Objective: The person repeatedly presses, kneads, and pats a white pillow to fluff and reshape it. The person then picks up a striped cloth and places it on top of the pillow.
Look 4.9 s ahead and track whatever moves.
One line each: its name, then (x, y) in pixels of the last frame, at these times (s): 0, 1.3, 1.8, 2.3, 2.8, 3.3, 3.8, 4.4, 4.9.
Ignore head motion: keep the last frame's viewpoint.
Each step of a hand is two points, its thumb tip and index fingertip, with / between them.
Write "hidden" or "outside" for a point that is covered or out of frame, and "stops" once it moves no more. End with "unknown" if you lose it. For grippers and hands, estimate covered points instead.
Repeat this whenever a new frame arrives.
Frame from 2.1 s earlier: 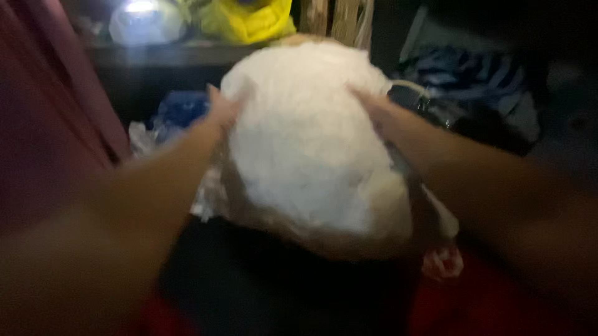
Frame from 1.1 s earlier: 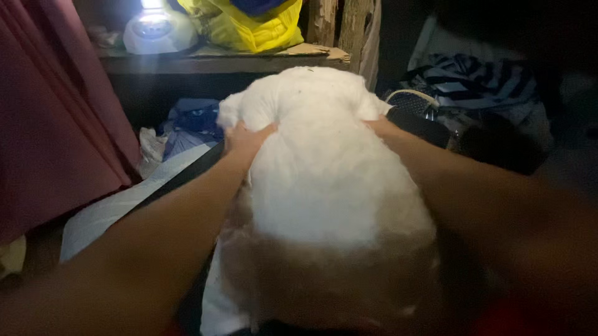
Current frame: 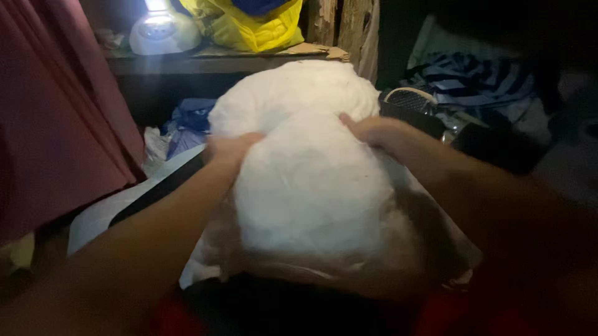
white pillow: (316, 173) (302, 147) (305, 144) (310, 154) (287, 153) (281, 168) (305, 178) (312, 171) (305, 165)
left hand: (264, 134)/(213, 134) (213, 101)/(193, 111) (216, 103)/(200, 106) (247, 109)/(229, 115) (221, 112)/(177, 106) (227, 100)/(194, 101) (278, 124)/(237, 120) (281, 131)/(254, 127) (276, 139)/(284, 116)
right hand: (338, 116)/(356, 136) (364, 143)/(342, 102) (386, 105)/(445, 96) (360, 95)/(398, 78) (346, 99)/(388, 82) (312, 103)/(361, 72) (316, 147)/(324, 96) (348, 110)/(377, 101) (305, 127)/(310, 104)

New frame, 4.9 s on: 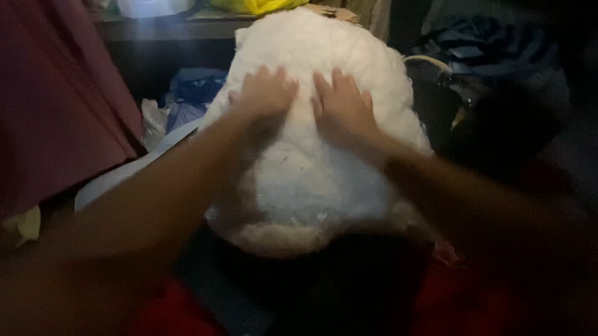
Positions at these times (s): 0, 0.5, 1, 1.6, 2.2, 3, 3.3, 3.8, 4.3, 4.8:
white pillow: (313, 140) (320, 144) (321, 144) (316, 148) (318, 166) (305, 170) (311, 173) (311, 172) (330, 163) (324, 155)
left hand: (283, 112)/(291, 86) (294, 115)/(284, 90) (311, 77)/(297, 49) (315, 80)/(299, 63) (320, 84)/(308, 58) (323, 91)/(300, 45) (320, 92)/(293, 57) (342, 79)/(311, 39) (359, 97)/(334, 72) (329, 152)/(302, 103)
right hand: (314, 99)/(320, 72) (310, 93)/(323, 68) (310, 104)/(322, 102) (318, 77)/(342, 65) (325, 92)/(359, 96) (313, 70)/(329, 89) (314, 76)/(340, 64) (324, 89)/(345, 83) (358, 117)/(373, 106) (339, 137)/(358, 80)

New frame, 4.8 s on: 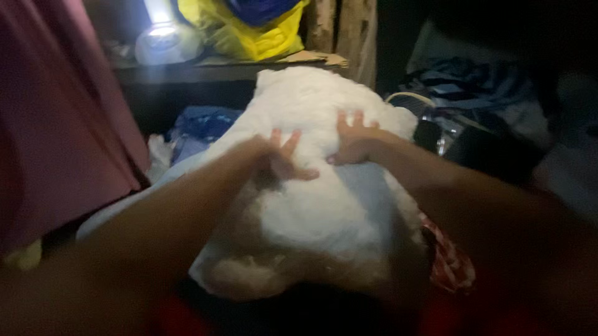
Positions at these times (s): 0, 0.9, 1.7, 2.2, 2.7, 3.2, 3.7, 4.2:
white pillow: (313, 182) (305, 165) (313, 152) (315, 185) (323, 176) (308, 184) (297, 186) (300, 211)
left hand: (316, 178)/(292, 137) (268, 205)/(259, 139) (280, 174)/(216, 182) (239, 170)/(198, 153) (250, 125)/(214, 112) (278, 117)/(234, 111) (267, 117)/(217, 115) (282, 125)/(254, 113)
right hand: (327, 165)/(342, 115) (298, 194)/(312, 130) (282, 180)/(288, 175) (344, 89)/(343, 97) (392, 103)/(396, 111) (357, 132)/(362, 136) (350, 125)/(356, 127) (333, 131)/(332, 131)

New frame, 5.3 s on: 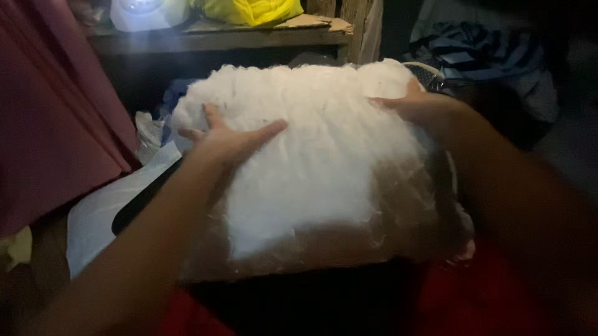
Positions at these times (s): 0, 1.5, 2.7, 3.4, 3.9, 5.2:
white pillow: (318, 168) (306, 137) (305, 145) (314, 144) (317, 138) (340, 115)
left hand: (278, 122)/(199, 104) (300, 142)/(231, 128) (285, 97)/(254, 86) (244, 97)/(212, 102) (235, 119)/(202, 116) (257, 172)/(253, 152)
right hand: (362, 78)/(375, 80) (348, 118)/(391, 111) (323, 84)/(344, 77) (367, 85)/(379, 64) (308, 153)/(328, 85) (307, 151)/(311, 145)

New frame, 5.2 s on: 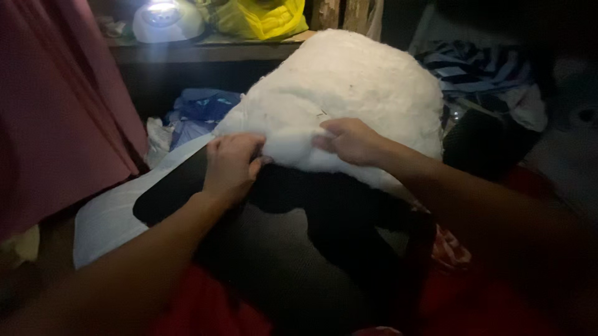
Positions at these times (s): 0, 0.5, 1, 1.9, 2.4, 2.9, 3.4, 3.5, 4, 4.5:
white pillow: (341, 112) (343, 108) (347, 111) (341, 109) (330, 103) (326, 107) (327, 108) (326, 105) (324, 101) (327, 105)
left hand: (266, 161)/(263, 143) (254, 141)/(248, 131) (262, 111)/(258, 113) (263, 110)/(269, 117) (258, 116)/(260, 116) (265, 119)/(252, 113) (273, 121)/(272, 121) (264, 119)/(264, 117) (278, 152)/(272, 161) (272, 164)/(266, 163)
right hand: (312, 143)/(315, 139) (294, 149)/(298, 132) (292, 148)/(289, 124) (281, 143)/(287, 141) (288, 142)/(279, 131) (331, 135)/(332, 124) (311, 134)/(312, 132) (309, 141)/(311, 121) (305, 137)/(310, 124) (300, 176)/(293, 148)

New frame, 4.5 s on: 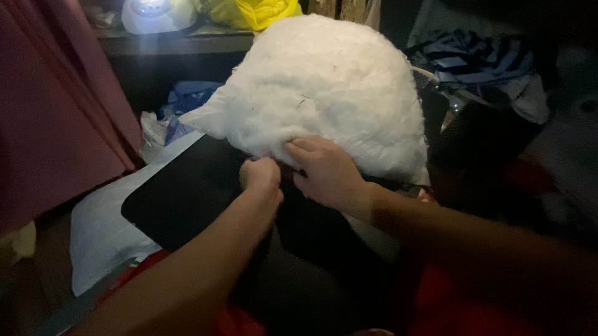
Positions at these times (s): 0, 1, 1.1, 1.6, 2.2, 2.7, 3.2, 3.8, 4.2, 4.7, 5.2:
white pillow: (322, 101) (324, 100) (323, 102) (314, 100) (317, 94) (311, 98) (310, 103) (322, 131) (330, 138) (322, 150) (319, 145)
left hand: (266, 162)/(260, 160) (285, 139)/(284, 141) (285, 139)/(281, 143) (309, 133)/(296, 144) (297, 135)/(279, 145) (300, 129)/(288, 119) (286, 116)/(281, 135) (228, 115)/(191, 116) (252, 115)/(209, 105) (288, 97)/(246, 91) (294, 86)/(241, 62)
right hand: (294, 175)/(286, 147) (289, 139)/(296, 146) (290, 135)/(292, 137) (320, 123)/(325, 140) (314, 133)/(319, 117) (315, 109)/(319, 128) (297, 125)/(308, 141) (312, 84)/(325, 56) (301, 101)/(319, 95) (379, 72)/(396, 64) (374, 60)/(384, 58)

